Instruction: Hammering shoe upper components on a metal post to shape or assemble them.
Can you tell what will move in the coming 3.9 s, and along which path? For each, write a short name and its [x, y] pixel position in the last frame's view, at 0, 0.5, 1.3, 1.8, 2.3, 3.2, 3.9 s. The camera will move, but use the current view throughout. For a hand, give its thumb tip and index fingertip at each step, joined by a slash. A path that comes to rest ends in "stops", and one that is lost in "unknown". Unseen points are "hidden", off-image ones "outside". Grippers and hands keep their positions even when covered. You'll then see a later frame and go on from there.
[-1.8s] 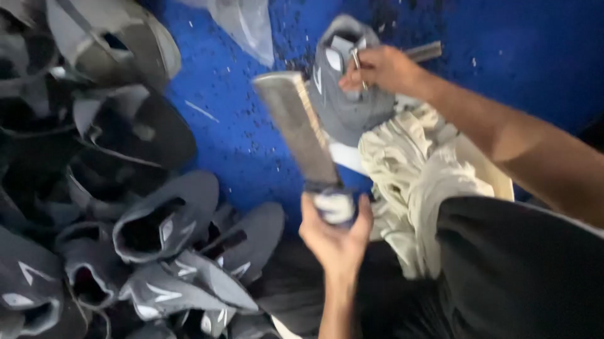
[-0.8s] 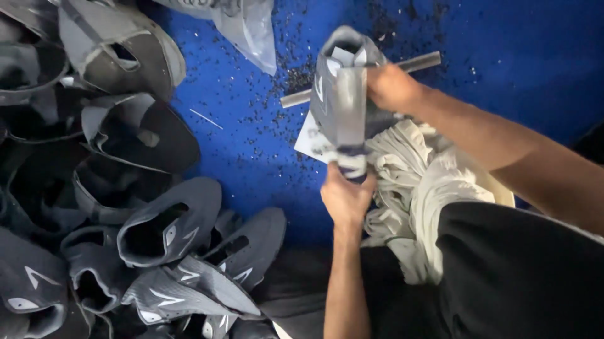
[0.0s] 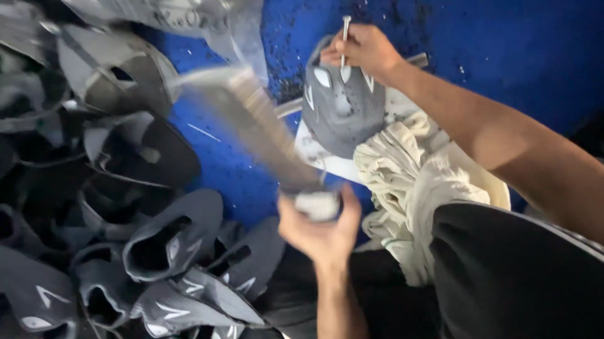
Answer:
flat metal bar with wrapped handle: [269, 151] [308, 182] [231, 263] [295, 230] [321, 216] [327, 213] [327, 213]
small metal punch: [344, 40] [370, 22] [322, 90] [334, 83] [326, 98] [565, 118] [418, 87]
left hand: [346, 186]/[317, 186] [342, 220]/[315, 205] [341, 253]/[307, 252] unknown
right hand: [338, 41]/[336, 44] [360, 20]/[355, 27] [320, 103]/[314, 102] [324, 89]/[322, 93] [326, 109]/[327, 104] [481, 107]/[475, 91] [416, 93]/[410, 82]

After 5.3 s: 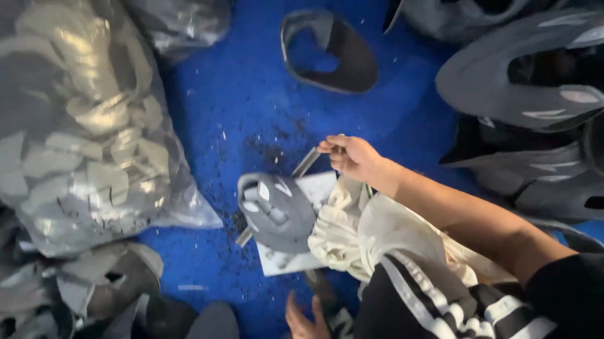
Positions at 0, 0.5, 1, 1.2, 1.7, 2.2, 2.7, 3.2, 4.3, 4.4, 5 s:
flat metal bar with wrapped handle: [326, 297] [332, 301] [337, 300] [340, 326] outside outside outside outside [332, 320] stops
small metal punch: [338, 150] [294, 166] [247, 214] [253, 214] [264, 231] [248, 206] [244, 200] [242, 193] [316, 104] [311, 68] hidden
gray shoe upper with white logos: [277, 212] [277, 212] [277, 212] [277, 212] [277, 212] [277, 212] [277, 212] [277, 212] outside hidden hidden
gray shoe upper with white logos: [329, 52] [329, 52] [329, 52] [329, 52] [329, 52] [329, 52] [329, 52] [329, 52] [329, 52] [335, 63] [256, 254]
left hand: [318, 296]/[293, 292] [367, 324]/[319, 320] [355, 315]/[317, 312] [355, 338]/[326, 327] [287, 306]/[271, 311] [276, 323]/[261, 336] [282, 305]/[262, 316] outside [188, 320]/[201, 306] [224, 319]/[234, 306] [218, 262]/[218, 256]
right hand: [330, 136]/[327, 142] [289, 173]/[286, 170] [245, 218]/[246, 218] [252, 218]/[251, 219] [267, 228]/[256, 234] [250, 212]/[253, 215] [247, 207]/[247, 210] [240, 195]/[240, 197] [297, 113]/[302, 98] [298, 73]/[314, 43] [276, 230]/[260, 203]

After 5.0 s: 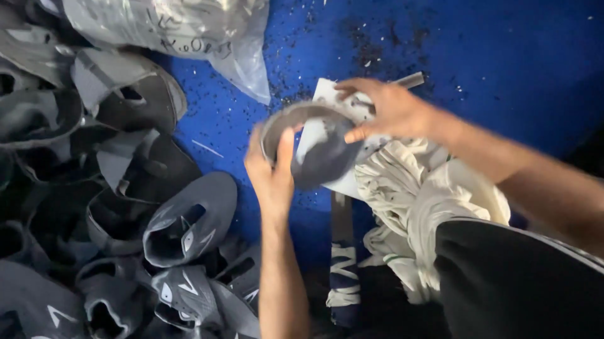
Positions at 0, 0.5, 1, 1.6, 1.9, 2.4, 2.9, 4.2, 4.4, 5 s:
flat metal bar with wrapped handle: [343, 256] [343, 256] [343, 256] [343, 256] [335, 256] [319, 231] [214, 316] [313, 211] [298, 162] [309, 192]
small metal punch: hidden hidden hidden [349, 91] [340, 110] [345, 137] [339, 96] [330, 91] [339, 62] [336, 56]
gray shoe upper with white logos: [316, 144] [336, 121] [335, 124] [338, 117] stops
left hand: [285, 127]/[282, 122] [326, 152]/[329, 135] [325, 173]/[336, 146] [365, 249]/[334, 217] [355, 276]/[324, 249] [353, 213]/[326, 205] [333, 250]/[297, 249] [344, 199]/[324, 195] [346, 198]/[322, 190] [342, 215]/[316, 213]
right hand: [347, 132]/[345, 93] [376, 100]/[340, 87] [393, 133]/[353, 119] [347, 100]/[345, 100] [336, 115]/[336, 115] [349, 130]/[334, 133] [336, 104]/[333, 109] [330, 98]/[326, 97] [332, 75]/[329, 77] [328, 59]/[328, 62]

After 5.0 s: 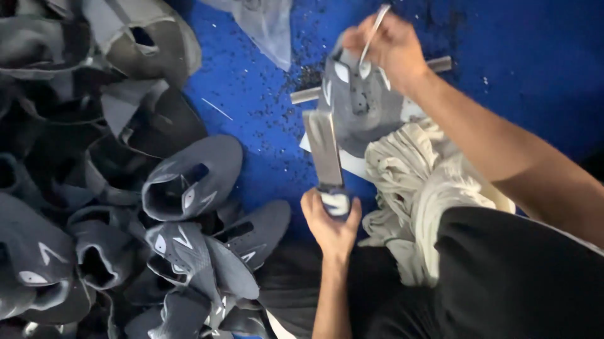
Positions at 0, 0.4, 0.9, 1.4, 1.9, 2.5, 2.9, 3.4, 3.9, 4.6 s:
flat metal bar with wrapped handle: [327, 168] [289, 304] [272, 282] [279, 276] [278, 274] [294, 256] [357, 247] stops
small metal punch: [374, 33] [344, 92] [342, 76] [343, 75] [344, 61] [343, 56] [424, 32] [485, 22] hidden hidden
gray shoe upper with white logos: [363, 99] [363, 99] [363, 99] [363, 99] [363, 99] [363, 99] [363, 99] [334, 34] hidden hidden
left hand: [356, 196]/[330, 191] [340, 245]/[303, 248] [342, 201]/[304, 201] [336, 192]/[314, 193] [341, 190]/[317, 193] [333, 175]/[299, 170] [354, 266]/[334, 255] [288, 90]/[268, 82] [359, 207]/[355, 186] [317, 80]/[310, 67]
right hand: [365, 35]/[364, 38] [341, 96]/[336, 99] [340, 82]/[335, 86] [343, 78]/[336, 85] [342, 62]/[338, 68] [343, 60]/[336, 63] [420, 17]/[415, 20] [472, 30]/[464, 20] outside [385, 64]/[391, 37]

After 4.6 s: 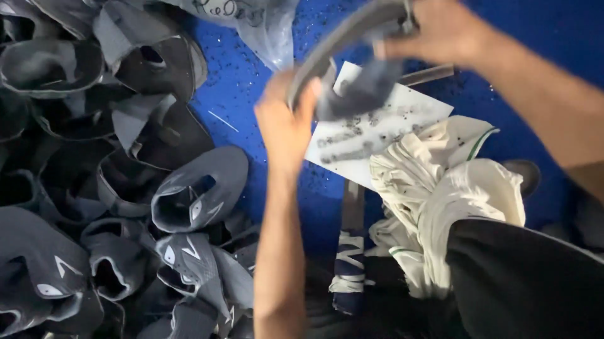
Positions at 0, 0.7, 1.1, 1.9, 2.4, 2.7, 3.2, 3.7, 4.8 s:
flat metal bar with wrapped handle: [350, 247] [350, 247] [350, 247] [285, 206] [329, 176] [341, 208] [336, 194] [359, 141] [300, 156]
small metal punch: hidden hidden [402, 81] [359, 105] [375, 91] [390, 64] [369, 83] hidden [365, 63]
gray shoe upper with white logos: [354, 61] [358, 111] [367, 99] stops
left hand: [315, 84]/[307, 72] [375, 184]/[371, 149] [375, 197]/[369, 163] [346, 264]/[290, 228] [364, 206]/[342, 193] [363, 224]/[355, 218] [369, 221]/[353, 215] [372, 182]/[355, 178] [362, 192]/[336, 189]
right hand: [384, 66]/[390, 39] [417, 133]/[384, 114] [393, 91]/[385, 87] [359, 114]/[348, 103] [374, 90]/[367, 91] [379, 71]/[372, 71] [365, 88]/[359, 88] [372, 106]/[355, 102] [360, 60]/[357, 66]

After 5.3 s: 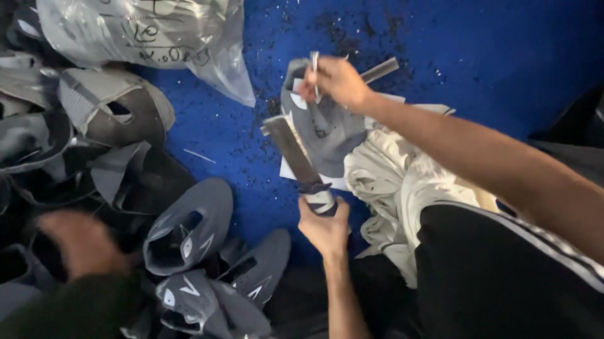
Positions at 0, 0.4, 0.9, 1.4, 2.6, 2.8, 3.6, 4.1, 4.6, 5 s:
flat metal bar with wrapped handle: [300, 169] [283, 276] [286, 215] [305, 186] [277, 307] [303, 165] [198, 255] [318, 221] [344, 243] [344, 243]
small metal punch: [315, 76] [303, 79] [298, 113] [308, 142] [298, 103] [297, 98] [292, 77] [322, 55] [352, 54] outside
gray shoe upper with white logos: [323, 118] [323, 118] [323, 118] [323, 118] [323, 118] [323, 118] [323, 118] [323, 118] [311, 91] hidden
left hand: [339, 195]/[320, 193] [314, 200]/[290, 205] [332, 231]/[314, 231] [326, 205]/[305, 205] [309, 242]/[279, 248] [330, 196]/[310, 194] [300, 227]/[275, 236] [348, 247]/[325, 246] [295, 99]/[269, 102] [211, 232]/[227, 232]
right hand: [309, 82]/[307, 85] [306, 87]/[301, 86] [298, 113]/[294, 113] [313, 142]/[302, 138] [297, 110]/[295, 110] [303, 115]/[294, 114] [287, 77]/[284, 82] [318, 68]/[311, 68] [345, 60]/[338, 58] outside

